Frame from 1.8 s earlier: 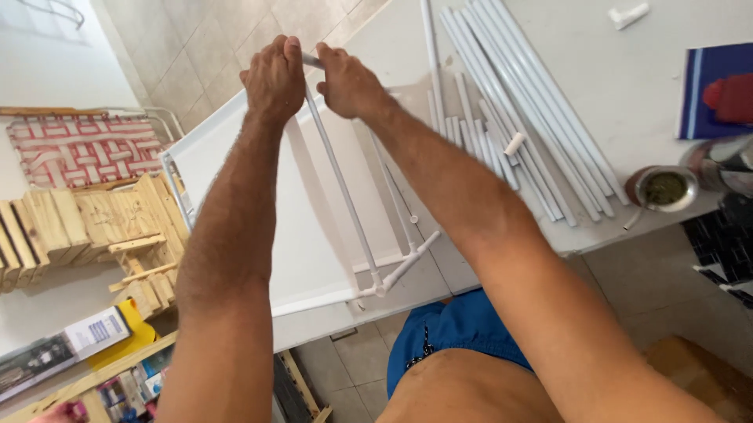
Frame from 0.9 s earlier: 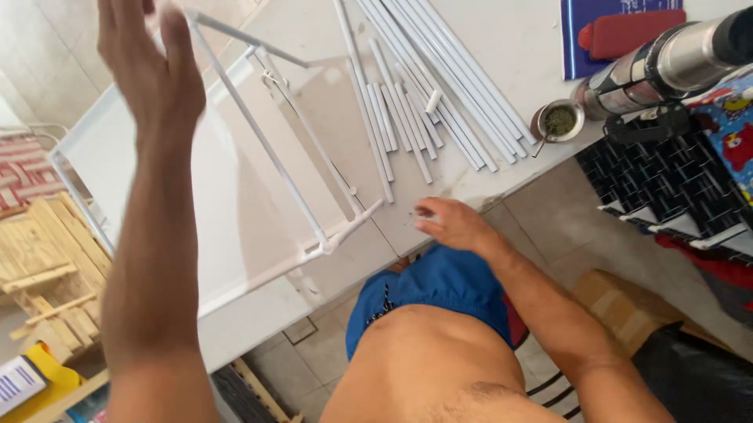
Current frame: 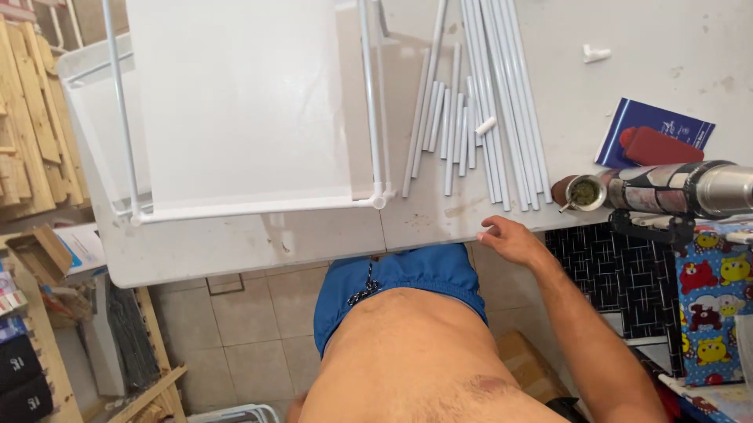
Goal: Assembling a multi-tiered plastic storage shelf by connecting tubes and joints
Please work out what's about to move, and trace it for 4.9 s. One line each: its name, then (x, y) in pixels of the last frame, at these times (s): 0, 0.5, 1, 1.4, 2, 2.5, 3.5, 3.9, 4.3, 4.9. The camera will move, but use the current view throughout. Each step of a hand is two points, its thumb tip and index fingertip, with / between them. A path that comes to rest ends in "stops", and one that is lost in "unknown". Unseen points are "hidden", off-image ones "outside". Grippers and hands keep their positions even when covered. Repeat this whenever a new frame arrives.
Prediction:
white tube shelf frame with fabric tiers: (253, 100) (253, 100) (253, 100) (260, 134) (237, 125) (237, 125) (237, 125) (237, 125) (237, 125) (218, 136)
short white tube: (433, 115) (433, 115) (433, 115) (433, 115) (433, 115) (428, 107) (482, 111) (414, 106) (186, 264) (106, 292)
short white tube: (445, 122) (445, 122) (445, 122) (445, 122) (445, 122) (436, 106) (495, 117) (457, 132) (189, 251) (140, 261)
left hand: (318, 384)/(318, 385) (271, 289)/(273, 281) (235, 290)/(238, 280) (205, 227)/(213, 225) (232, 286)/(226, 278) (270, 368)/(265, 363) (265, 320)/(263, 317) (235, 293)/(237, 287) (166, 281)/(149, 259) (121, 292)/(154, 276)
right hand: (477, 235)/(482, 223) (462, 252)/(469, 238) (428, 294)/(437, 281) (379, 212)/(393, 188) (473, 133)/(506, 103) (427, 110)/(440, 115) (488, 104)/(483, 107) (399, 170)/(406, 130) (175, 280)/(167, 257) (92, 303)/(102, 305)

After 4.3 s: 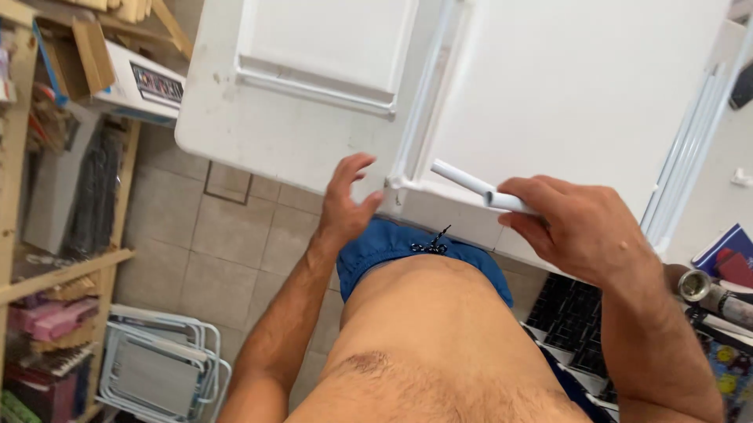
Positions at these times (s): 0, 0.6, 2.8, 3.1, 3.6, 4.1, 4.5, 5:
white tube shelf frame with fabric tiers: (565, 106) (557, 86) (571, 81) stops
short white tube: (515, 203) (392, 185) (410, 174) stops
short white tube: (471, 182) (476, 177) hidden outside outside hidden hidden hidden
short white tube: hidden hidden hidden hidden hidden hidden (638, 175) (633, 199)
left hand: (378, 190)/(373, 159) (391, 189)/(395, 184) (431, 67)/(431, 40) (356, 135)/(351, 127) (338, 177)/(327, 190) (350, 279)/(343, 286) (366, 300)/(360, 299) (443, 265)/(433, 261)
right hand: (507, 216)/(505, 187) (417, 195)/(446, 207) unknown

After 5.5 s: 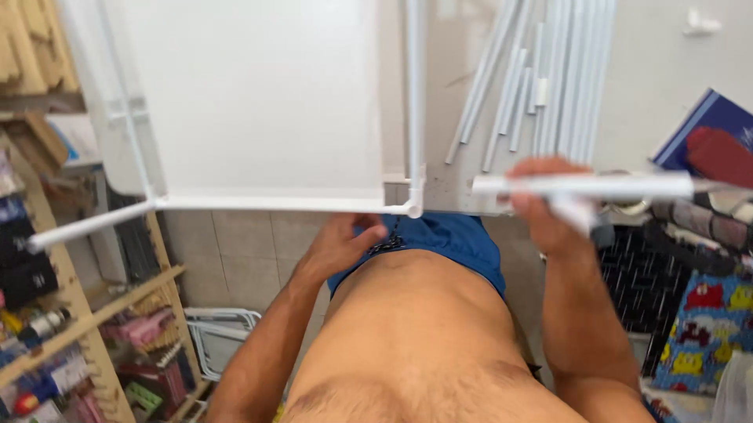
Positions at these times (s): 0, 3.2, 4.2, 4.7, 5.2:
white fabric shelf panel: (86, 42) (86, 42) (115, 10) outside outside
short white tube: (582, 184) (403, 219) stops
short white tube: (573, 214) hidden hidden outside outside
left hand: (385, 230)/(382, 227) (220, 331)/(289, 308) (196, 83)/(202, 81) outside outside
right hand: (502, 188)/(507, 173) (526, 124)/(534, 114) unknown

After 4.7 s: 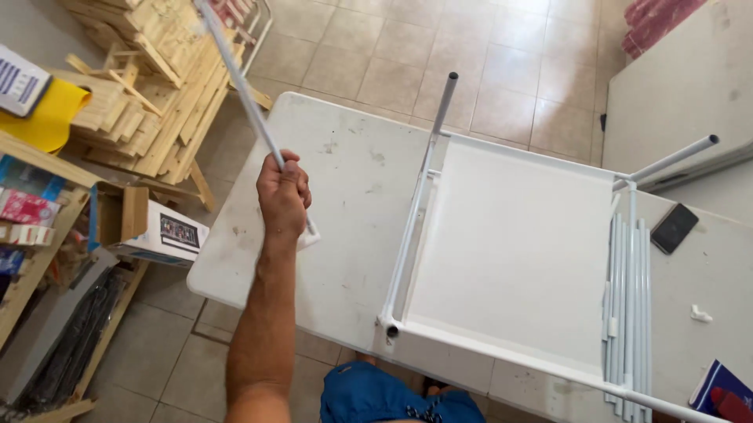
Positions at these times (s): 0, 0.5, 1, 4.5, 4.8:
white fabric shelf panel: (253, 112) outside hidden (549, 278) (553, 263)
left hand: (288, 160)/(292, 159) outside unknown

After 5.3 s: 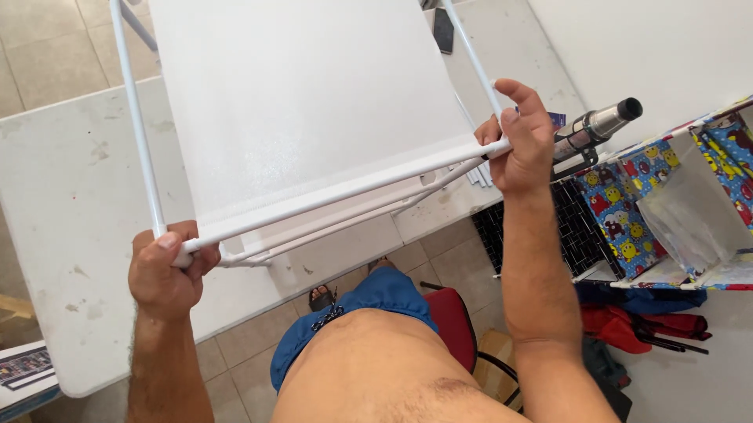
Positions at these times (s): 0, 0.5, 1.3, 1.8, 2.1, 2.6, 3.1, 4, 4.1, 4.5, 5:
white fabric shelf panel: (312, 100) (306, 107) (307, 123) (314, 123) (312, 123) (309, 126) (332, 127) (426, 99) (426, 102) (427, 104) (429, 98)
left hand: (173, 240)/(207, 265) (170, 242)/(207, 267) (170, 243)/(212, 265) (170, 243)/(209, 261) (169, 242)/(209, 259) (124, 261)/(149, 244) (497, 185)/(482, 154) (512, 151)/(494, 148) (513, 151)/(495, 146) (511, 150)/(491, 147) (510, 143)/(491, 140)
right hand: (507, 108)/(497, 86) (542, 127)/(476, 132) (517, 129)/(484, 129) (519, 136)/(487, 136) (527, 137)/(480, 159) (516, 149)/(474, 165) (520, 143)/(462, 129) (534, 121)/(456, 119) (530, 123)/(455, 121) (521, 120)/(453, 124) (510, 123)/(464, 133)

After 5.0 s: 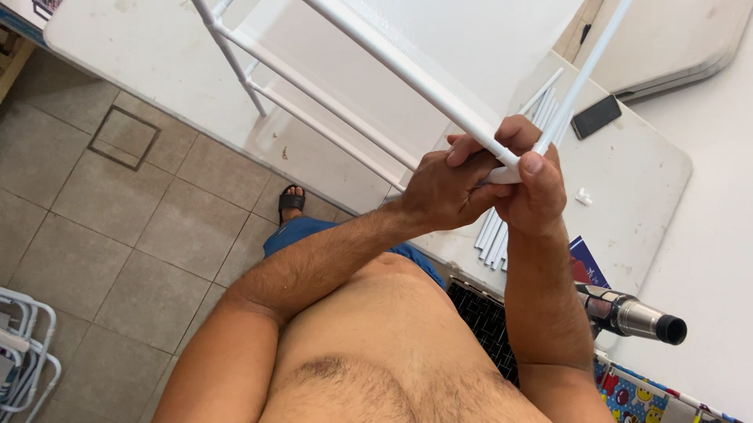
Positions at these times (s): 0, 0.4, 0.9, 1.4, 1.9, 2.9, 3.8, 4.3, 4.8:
white fabric shelf panel: (482, 47) (487, 55) (496, 54) (508, 57) (511, 52) (492, 46) (455, 19) (471, 35) (476, 31)
left hand: (510, 187)/(499, 171) (507, 187)/(503, 170) (495, 188)/(519, 174) (500, 191)/(502, 183) (501, 191)/(513, 156) (499, 195)/(499, 185) outside outside outside
right hand: (528, 157)/(481, 131) (531, 163)/(491, 144) (528, 161)/(487, 140) (536, 159)/(508, 137) (512, 164)/(486, 144) (516, 166)/(485, 143) (503, 189)/(492, 148) (529, 198)/(506, 173) (435, 267)/(417, 254)

